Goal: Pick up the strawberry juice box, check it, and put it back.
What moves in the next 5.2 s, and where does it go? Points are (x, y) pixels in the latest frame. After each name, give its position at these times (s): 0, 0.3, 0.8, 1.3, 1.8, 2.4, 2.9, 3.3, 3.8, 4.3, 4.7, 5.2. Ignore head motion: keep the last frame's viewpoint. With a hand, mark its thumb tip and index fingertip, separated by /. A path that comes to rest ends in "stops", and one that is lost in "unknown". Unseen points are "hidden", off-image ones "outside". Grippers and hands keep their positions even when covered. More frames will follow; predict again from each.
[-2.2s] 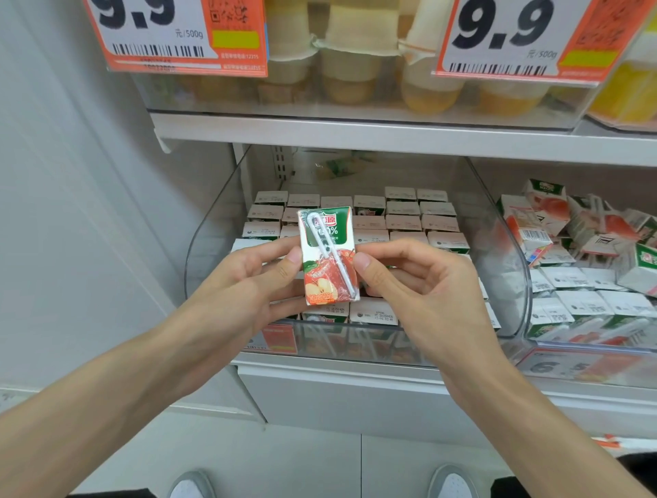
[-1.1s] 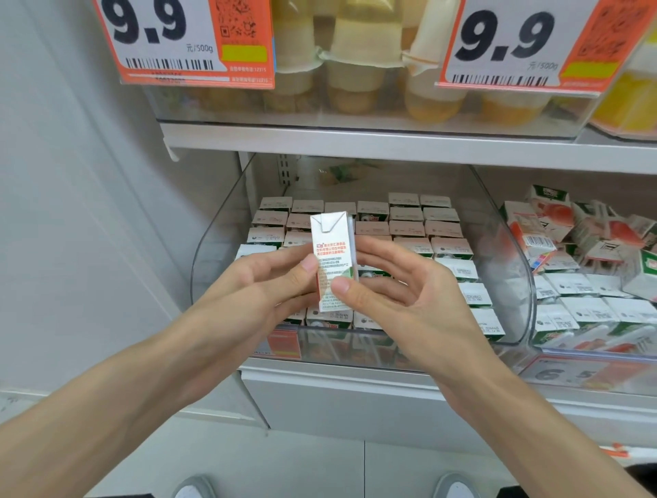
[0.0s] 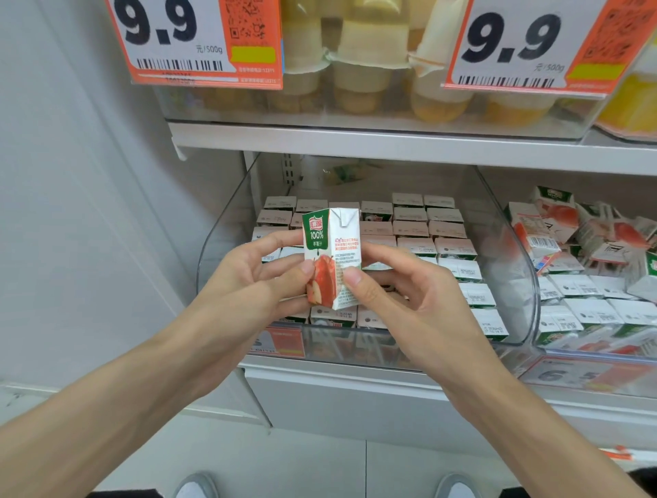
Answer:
small red, green and white juice box: (332, 258) (335, 253) (337, 260) (334, 255) (332, 258) (337, 259) (342, 255) (348, 261) (348, 261) (343, 258) (334, 255) (342, 264)
left hand: (313, 263)/(322, 238) (307, 252)/(319, 239) (310, 260)/(321, 240) (327, 251)/(348, 241) (318, 242)/(345, 248) (320, 257)/(330, 241) (316, 245)/(335, 246) (317, 249)/(337, 228) (320, 250)/(344, 227) (315, 246)/(329, 213) (316, 241)/(352, 257) (328, 266)/(337, 243)
right hand: (350, 272)/(342, 242) (359, 267)/(363, 237) (363, 275)/(358, 263) (340, 294)/(355, 233) (340, 292)/(337, 257) (341, 284)/(341, 252) (363, 261)/(362, 228) (384, 240)/(361, 231) (394, 238)/(357, 234) (373, 248)/(362, 231) (366, 261)/(345, 233) (366, 261)/(355, 237)

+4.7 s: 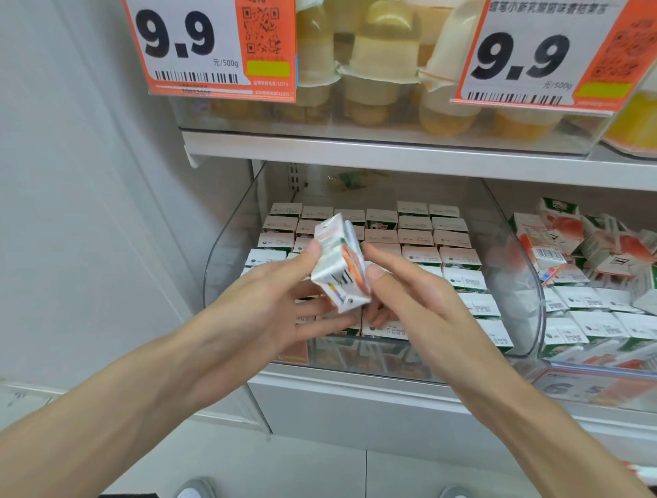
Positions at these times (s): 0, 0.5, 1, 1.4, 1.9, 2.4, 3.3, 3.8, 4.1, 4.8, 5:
small red, green and white juice box: (341, 263) (349, 272) (349, 272) (345, 269) (336, 271) (347, 269) (349, 267) (338, 265) (338, 267) (360, 259) (364, 267)
left hand: (324, 250)/(358, 265) (335, 274)/(343, 251) (337, 279)/(344, 249) (336, 276)/(343, 241) (316, 266)/(330, 245) (326, 269)/(329, 252) (344, 276)/(350, 239) (334, 273)/(350, 262) (334, 272)/(330, 259) (327, 255)/(348, 245) (329, 255)/(344, 230)
right hand: (372, 270)/(352, 242) (372, 270)/(362, 246) (373, 270)/(373, 268) (348, 293)/(364, 263) (347, 299)/(358, 255) (358, 281)/(360, 251) (357, 294)/(367, 245) (350, 292)/(363, 251) (349, 295)/(347, 268) (396, 253)/(383, 229) (390, 252)/(362, 249)

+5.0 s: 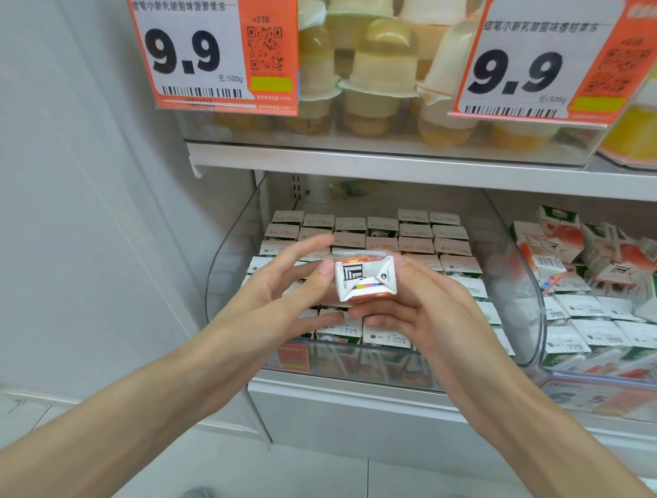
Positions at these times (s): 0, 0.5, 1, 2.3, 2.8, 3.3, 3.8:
small red, green and white juice box: (364, 275) (356, 264) (356, 266) (351, 266) (355, 282) (355, 274) (356, 266)
left hand: (330, 264)/(344, 239) (325, 250)/(354, 252) (345, 298)/(354, 258) (346, 289)/(355, 247) (347, 305)/(349, 250) (366, 318)/(333, 277) (344, 300)/(350, 255)
right hand: (390, 261)/(363, 258) (370, 287)/(365, 246) (371, 286)/(369, 256) (371, 286)/(366, 252) (355, 300)/(364, 267) (355, 293)/(383, 237) (351, 298)/(362, 238)

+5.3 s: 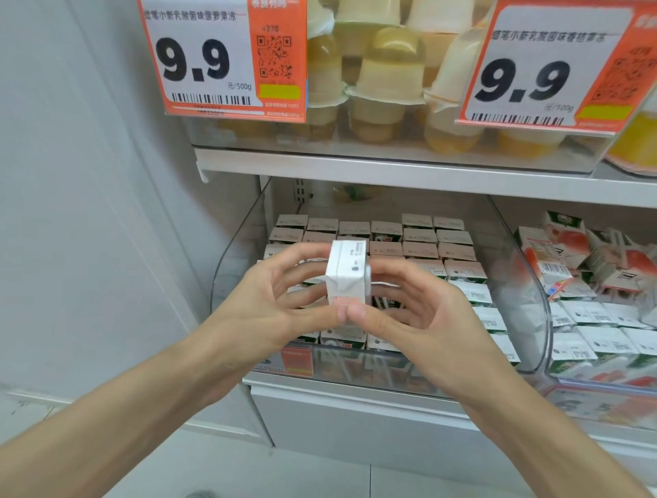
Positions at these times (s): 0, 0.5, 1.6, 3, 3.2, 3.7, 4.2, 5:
small red, green and white juice box: (348, 275) (351, 284) (356, 270) (406, 281) (398, 290) (389, 309) stops
small red, green and white juice box: hidden hidden hidden (348, 303) (348, 303) (348, 303) (346, 302) (353, 267)
left hand: (351, 318)/(348, 254) (352, 313)/(352, 257) (346, 315)/(348, 257) (345, 307)/(353, 278) (338, 311)/(343, 290) (336, 309)/(342, 289) (314, 324)/(321, 282) (336, 275)/(350, 267)
right hand: (352, 312)/(353, 267) (384, 277)/(364, 256) (386, 276)/(363, 242) (420, 279)/(411, 247) (406, 297)/(401, 266) (388, 311)/(382, 290) (349, 315)/(353, 285) (379, 238)/(378, 216)

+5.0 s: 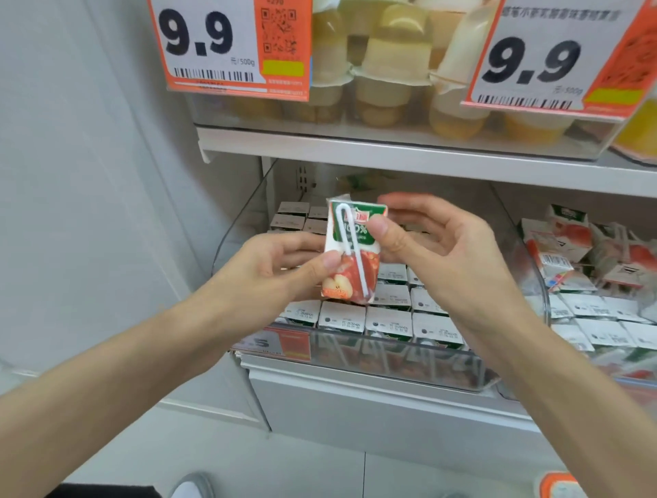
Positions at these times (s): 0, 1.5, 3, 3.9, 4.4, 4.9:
small red, green and white juice box: (353, 252) (350, 272) (339, 262) (342, 260) (344, 266) (345, 270)
left hand: (336, 259)/(351, 253) (337, 274)/(368, 276) (317, 254)/(350, 252) (319, 262)/(347, 248) (330, 269)/(355, 263) (335, 280)/(335, 256)
right hand: (380, 222)/(380, 202) (363, 277)/(372, 256) (354, 283)/(348, 264) (362, 281)/(365, 256) (347, 289)/(357, 253) (344, 289)/(347, 265)

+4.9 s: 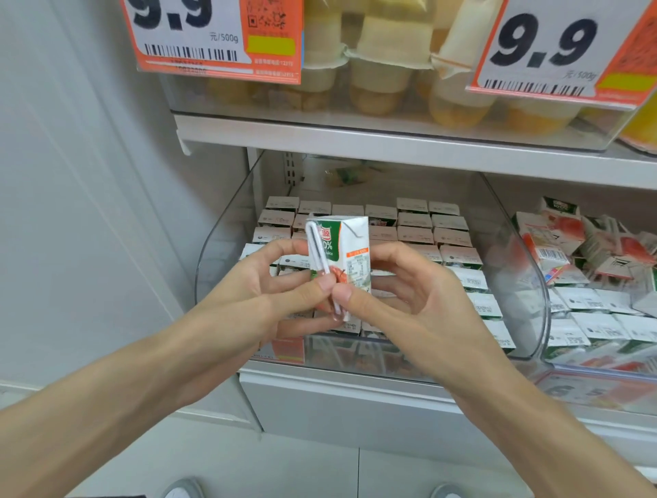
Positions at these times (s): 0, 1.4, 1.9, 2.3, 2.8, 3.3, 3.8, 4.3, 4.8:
small red, green and white juice box: (340, 269) (346, 271) (338, 264) (338, 275) (347, 268) (367, 264) (346, 246) (367, 259) (348, 257)
left hand: (330, 280)/(328, 254) (325, 270)/(338, 249) (316, 254)/(337, 253) (323, 273)/(328, 253) (328, 280)/(335, 261) (353, 337)/(358, 245) (325, 250)/(347, 218) (345, 284)/(360, 224) (339, 294)/(342, 229)
right hand: (340, 290)/(342, 264) (347, 296)/(353, 257) (350, 281)/(346, 257) (345, 282)/(342, 252) (345, 279)/(349, 249) (383, 239)/(386, 208) (361, 259)/(350, 257) (350, 288)/(356, 241) (346, 302)/(357, 231)

